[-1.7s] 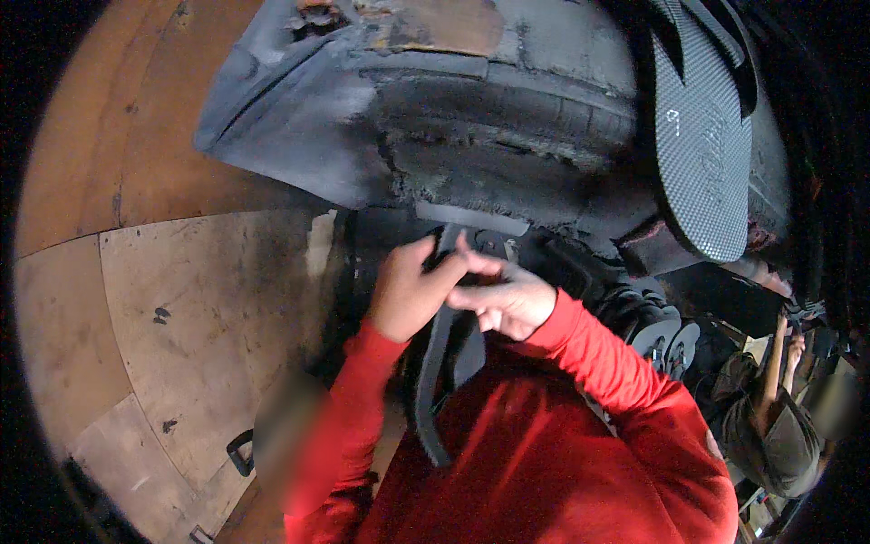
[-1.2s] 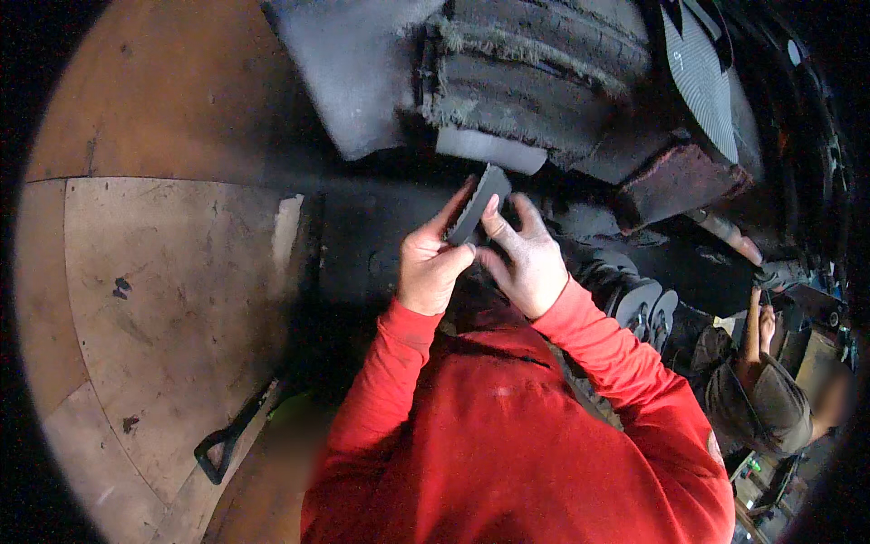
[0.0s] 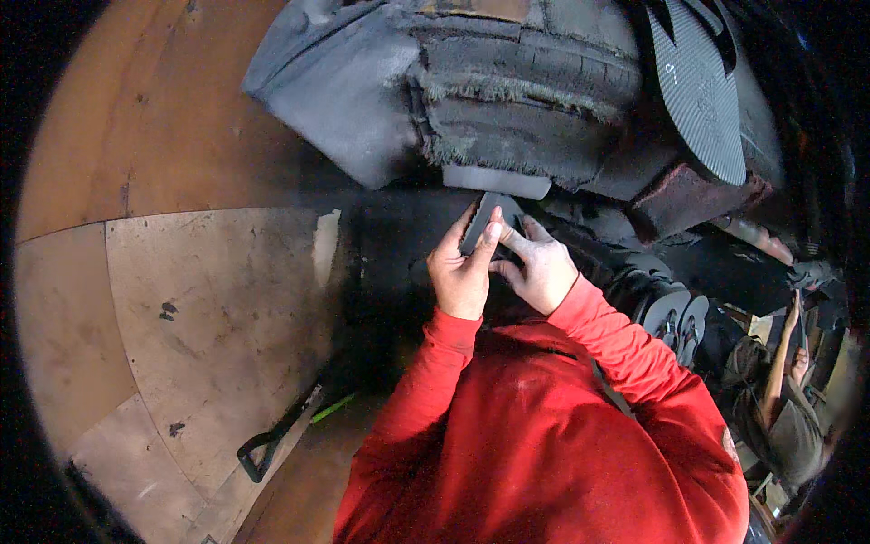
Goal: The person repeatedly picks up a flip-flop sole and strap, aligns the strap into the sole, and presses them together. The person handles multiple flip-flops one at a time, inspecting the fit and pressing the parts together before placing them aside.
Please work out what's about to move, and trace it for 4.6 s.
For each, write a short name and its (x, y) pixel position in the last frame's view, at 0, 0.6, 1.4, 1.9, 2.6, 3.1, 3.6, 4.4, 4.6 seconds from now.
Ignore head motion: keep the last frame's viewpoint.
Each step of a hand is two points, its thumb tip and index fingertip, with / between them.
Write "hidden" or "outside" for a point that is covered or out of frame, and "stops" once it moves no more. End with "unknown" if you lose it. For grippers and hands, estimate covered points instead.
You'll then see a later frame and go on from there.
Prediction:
black flip-flop with wide ribbed strap: (487, 231) (462, 244) (490, 261) (471, 234) (486, 232) (475, 249) (485, 226) (451, 288) (459, 242)
left hand: (495, 227)/(481, 202) (471, 250)/(454, 217) (489, 239)/(492, 203) (490, 232)/(467, 199) (501, 213)/(490, 200) (464, 276)/(446, 247) (488, 224)/(479, 202) (445, 363)/(418, 317) (476, 265)/(459, 226)
right hand: (498, 265)/(491, 220) (459, 280)/(463, 236) (489, 257)/(491, 197) (466, 250)/(465, 217) (498, 264)/(492, 219) (516, 218)/(523, 215) (491, 218)/(476, 217) (471, 252)/(486, 205) (479, 212)/(463, 196)

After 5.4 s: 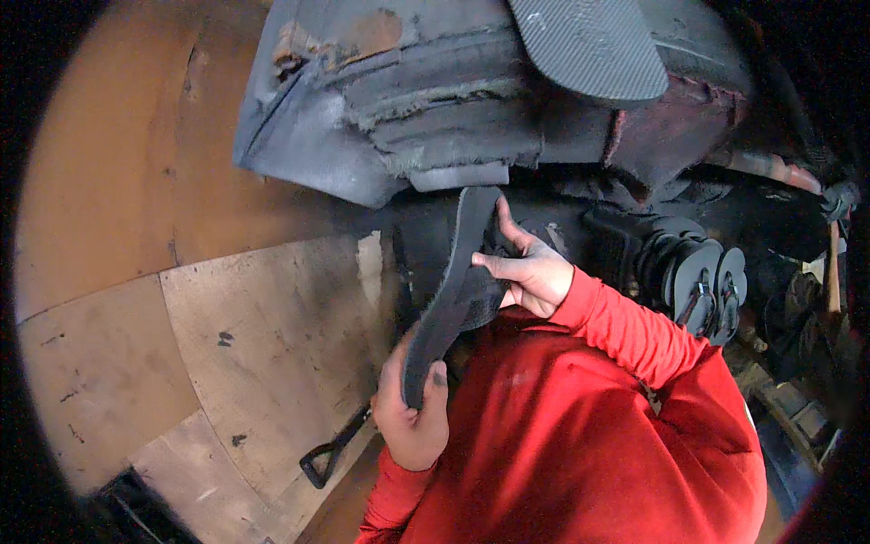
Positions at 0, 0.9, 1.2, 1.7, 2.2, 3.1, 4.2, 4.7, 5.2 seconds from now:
black flip-flop with wide ribbed strap: (457, 288) (489, 273) (490, 277) (462, 299) (494, 266) (457, 232) (481, 230) (464, 228) (484, 242)
left hand: (435, 370)/(415, 341) (498, 245)/(486, 190) (502, 293)/(477, 223) (476, 288)/(445, 219) (499, 269)/(487, 212) (467, 227)/(446, 206) (484, 240)/(465, 205) (469, 232)/(448, 205) (484, 205)/(478, 200)
right hand: (482, 262)/(491, 200) (492, 219)/(483, 204) (492, 264)/(482, 193) (468, 244)/(455, 218) (494, 224)/(487, 201) (455, 298)/(446, 238) (497, 283)/(477, 224) (470, 291)/(458, 232) (488, 285)/(480, 217)

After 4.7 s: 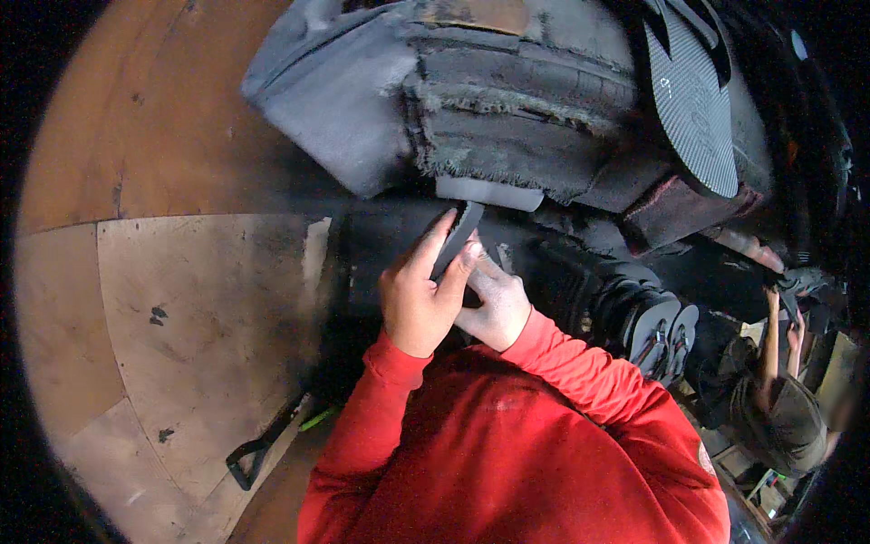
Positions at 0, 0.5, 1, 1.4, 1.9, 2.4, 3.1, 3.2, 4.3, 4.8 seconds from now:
black flip-flop with wide ribbed strap: (458, 242) (472, 260) (455, 242) (511, 239) (418, 277) (518, 273) (461, 286) (463, 287) (423, 299) (485, 281)
left hand: (470, 249)/(450, 215) (485, 223)/(473, 215) (470, 241)/(454, 215) (464, 243)/(460, 222) (327, 364)/(319, 319) (423, 273)/(429, 243) (419, 323)/(404, 295) (429, 295)/(417, 267) (413, 397)/(386, 374) (471, 240)/(473, 226)
right hand: (445, 307)/(448, 244) (466, 304)/(470, 232) (451, 294)/(450, 246) (484, 282)/(456, 247) (395, 363)/(344, 342) (587, 288)/(574, 264) (473, 266)/(470, 228) (471, 267)/(469, 231) (469, 246)/(446, 233) (488, 240)/(470, 227)

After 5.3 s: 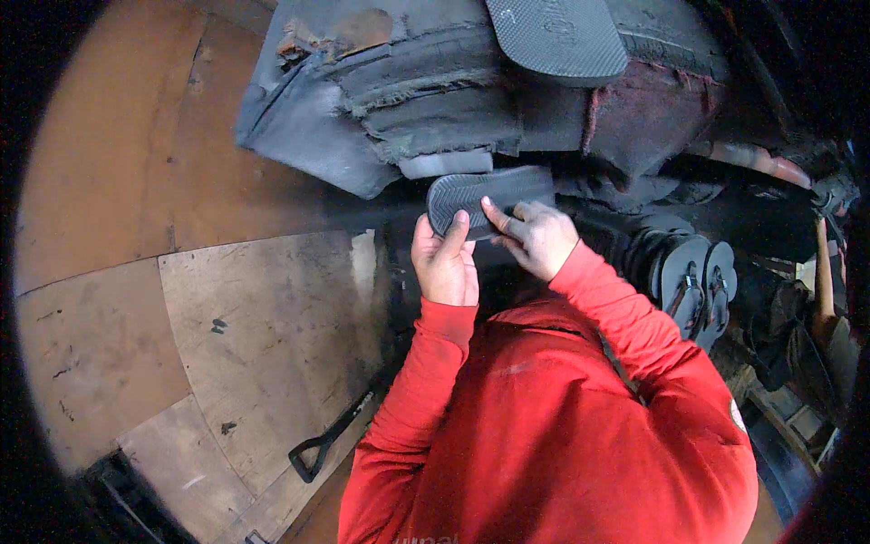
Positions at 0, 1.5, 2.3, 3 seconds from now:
black flip-flop with wide ribbed strap: (489, 201) (478, 216) (408, 246) (433, 124)
black textured flip-flop with white size mark: (553, 14) (553, 14) (553, 14) outside
left hand: (460, 215)/(450, 202) (456, 198)/(445, 185) (328, 300)/(327, 279) (476, 269)/(411, 203)
right hand: (499, 243)/(481, 200) (477, 256)/(485, 204) (439, 280)/(395, 245) (595, 50)/(605, 8)

